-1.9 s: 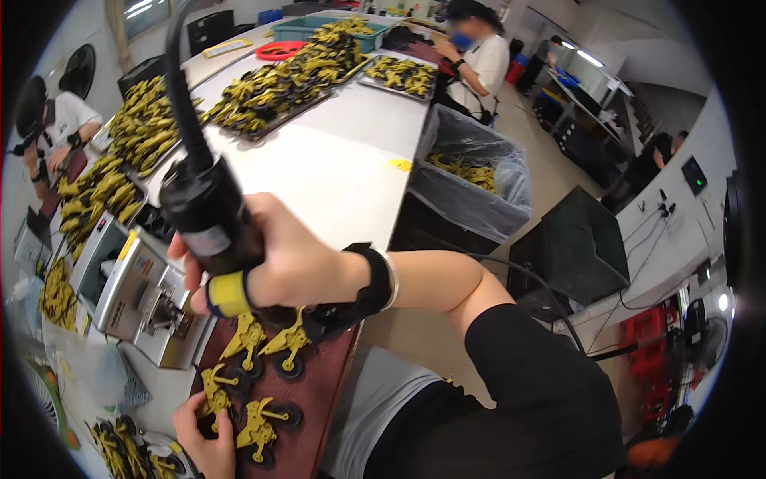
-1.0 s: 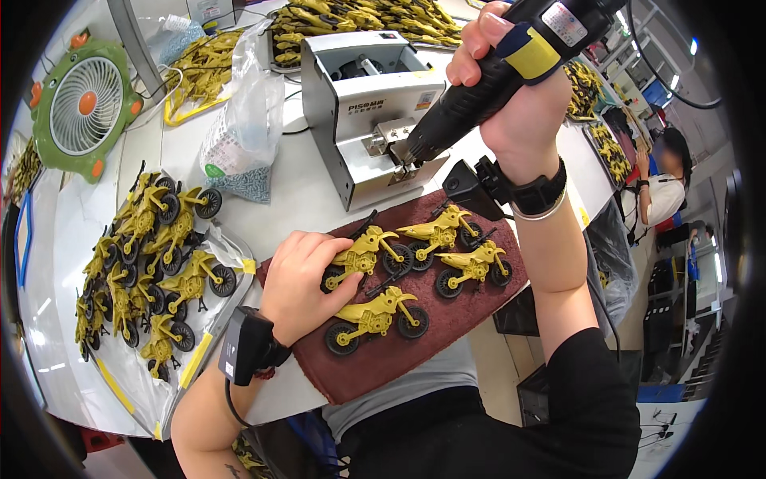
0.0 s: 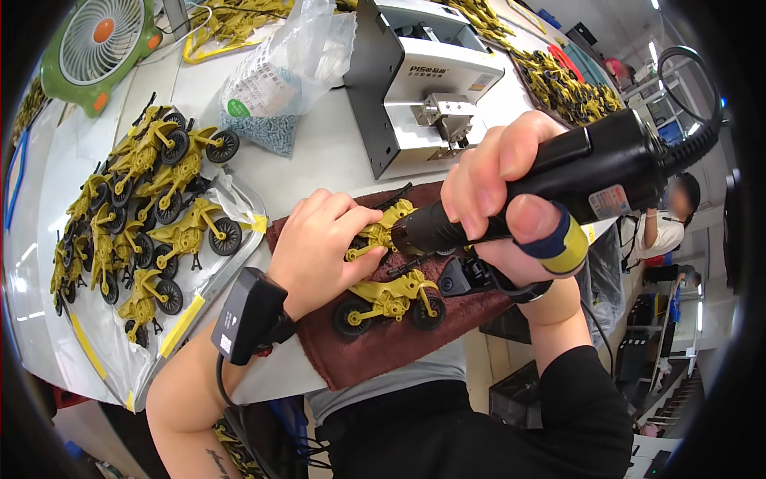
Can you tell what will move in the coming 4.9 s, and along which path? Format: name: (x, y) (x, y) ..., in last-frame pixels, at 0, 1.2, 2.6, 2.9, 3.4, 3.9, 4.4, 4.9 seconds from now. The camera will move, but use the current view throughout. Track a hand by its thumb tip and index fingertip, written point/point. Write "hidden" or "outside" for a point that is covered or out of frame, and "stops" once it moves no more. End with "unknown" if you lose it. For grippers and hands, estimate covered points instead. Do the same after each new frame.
black electric screwdriver: (539, 186) (573, 90) (577, 158) (597, 105) (580, 92) (566, 186) (558, 205) (602, 115)
right hand: (499, 224)/(509, 159) (597, 55)/(582, 44) (595, 153)/(577, 110) (637, 80)/(620, 57) (593, 61)/(581, 51) (579, 205)/(565, 162) (550, 234)/(545, 185) (653, 97)/(634, 74)

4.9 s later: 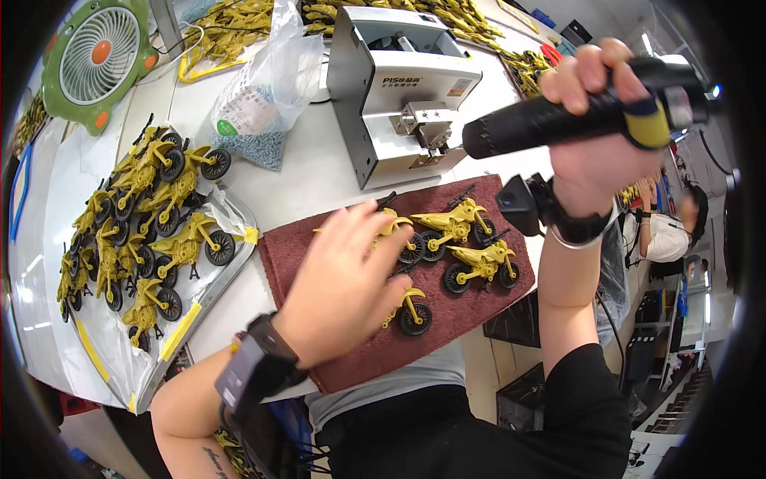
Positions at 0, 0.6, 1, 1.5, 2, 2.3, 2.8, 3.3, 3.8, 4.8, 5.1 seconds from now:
black electric screwdriver: (580, 110) (549, 90) (463, 171) (438, 203) (570, 114) (559, 97) (517, 123) (431, 123) (465, 143) (560, 255) (528, 319)
left hand: (398, 285)/(404, 230) (419, 335)/(419, 255) (418, 337)/(418, 260) (418, 338)/(408, 284) (423, 334)/(423, 257) (419, 334)/(421, 258) (418, 335)/(419, 261) (420, 336)/(414, 266) (419, 334)/(414, 265) (379, 327)/(368, 296) (381, 325)/(369, 296)
right hand: (633, 84)/(613, 63) (573, 56)/(549, 40) (410, 248)/(416, 153) (353, 314)/(373, 216) (633, 85)/(609, 60) (593, 53)/(576, 40) (563, 92)/(529, 60) (367, 141)/(361, 111) (465, 137)/(447, 96) (619, 275)/(607, 212) (524, 396)/(545, 342)

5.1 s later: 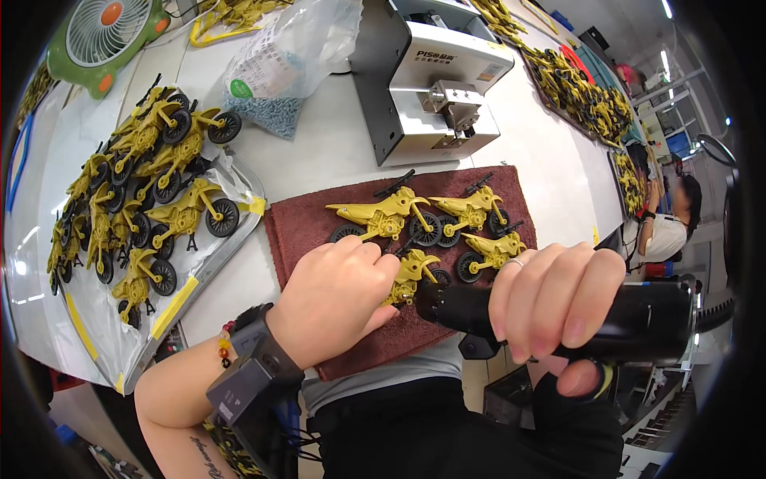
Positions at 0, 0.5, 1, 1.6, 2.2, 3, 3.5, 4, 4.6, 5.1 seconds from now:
black electric screwdriver: (563, 314) (545, 343) (608, 121) (586, 236) (565, 263) (594, 98) (609, 235) (586, 295) (575, 307) (569, 312)
right hand: (551, 395)/(580, 339) (511, 419)/(537, 375) (655, 109)/(641, 76) (640, 291)/(632, 212) (537, 346)/(555, 252) (632, 70)/(615, 49) (673, 269)/(662, 217) (602, 362)/(613, 298) (583, 376)/(601, 318) (570, 381)/(586, 334)

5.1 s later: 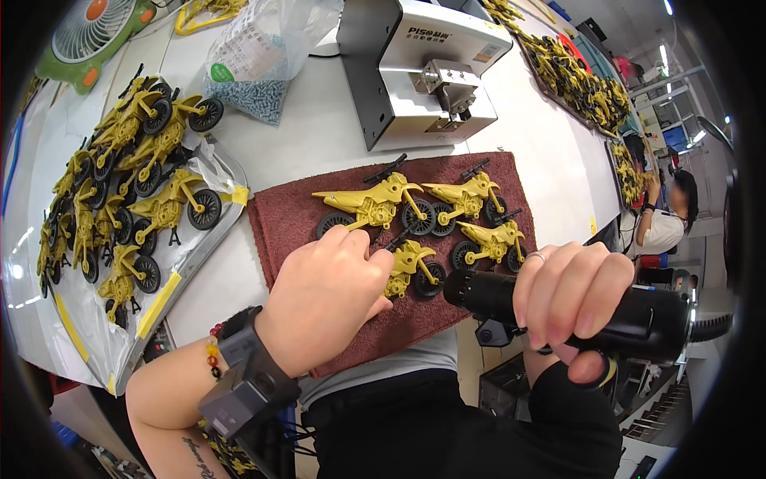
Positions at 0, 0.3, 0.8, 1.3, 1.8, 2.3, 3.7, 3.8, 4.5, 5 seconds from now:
black electric screwdriver: (569, 309) (579, 302) (650, 138) (577, 52) (521, 349) (482, 381) (543, 239) (531, 246) (520, 247) (620, 104)
left hand: (378, 305)/(371, 274) (379, 305)/(375, 273) (448, 369)/(443, 305) (453, 336)/(448, 272) (440, 291)/(439, 256) (448, 297)/(442, 255) (433, 307)/(436, 268) (433, 307)/(436, 269) (433, 309)/(433, 269) (436, 321)/(436, 260)
right hand: (570, 382)/(587, 333) (600, 379)/(604, 353) (697, 135)/(680, 90) (599, 16)/(582, 3) (548, 442)/(576, 369) (480, 459)/(493, 408) (622, 283)/(587, 182) (606, 297)/(573, 190) (477, 354)/(480, 228) (674, 87)/(656, 63)

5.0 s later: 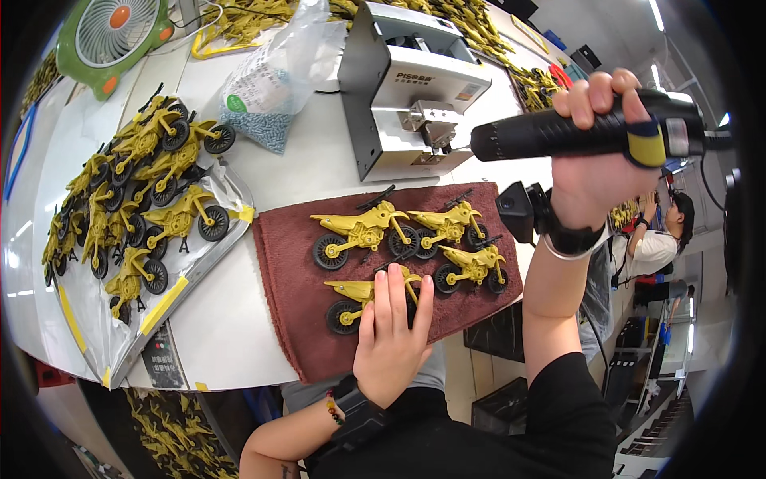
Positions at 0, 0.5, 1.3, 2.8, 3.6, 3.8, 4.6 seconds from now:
black electric screwdriver: (586, 129) (576, 138) (595, 266) (559, 107) (599, 241) (595, 244) (553, 100)
left hand: (425, 339)/(425, 280) (426, 339)/(423, 280) (459, 283)/(465, 254) unknown
right hand: (638, 105)/(622, 85) (605, 111)/(587, 97) (613, 296)/(605, 257) (593, 79)/(561, 56) (610, 256)/(602, 228) (597, 265)/(594, 233) (599, 59)/(567, 36)

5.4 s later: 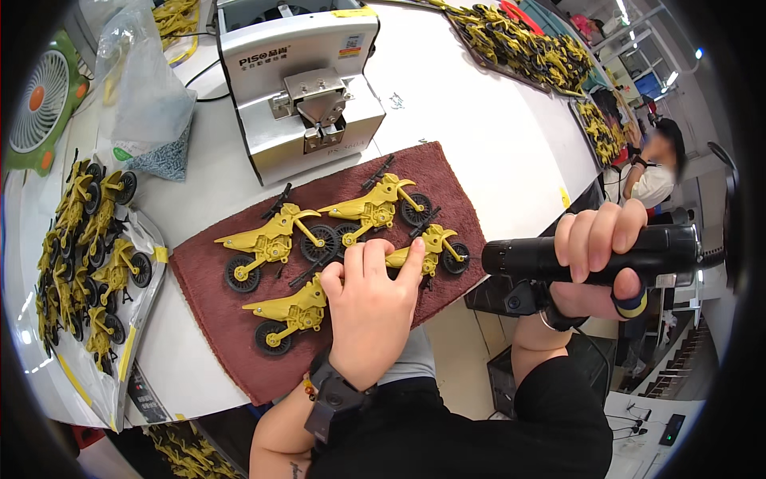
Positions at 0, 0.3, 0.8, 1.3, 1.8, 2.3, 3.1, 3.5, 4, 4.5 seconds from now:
black electric screwdriver: (592, 255) (581, 254) (575, 268) (593, 150) (425, 19) (533, 251) (506, 309) (567, 201) (441, 15) (447, 48)
left hand: (411, 282)/(417, 246) (412, 283)/(418, 247) (409, 283)/(422, 245) (465, 304)/(456, 245) (440, 278)/(447, 235) stops
right hand: (631, 291)/(627, 240) (609, 285)/(605, 235) (591, 323)/(600, 268) (682, 152)/(657, 101) outside (606, 313)/(598, 223) (507, 386)/(525, 324) (686, 231)/(677, 178) outside outside

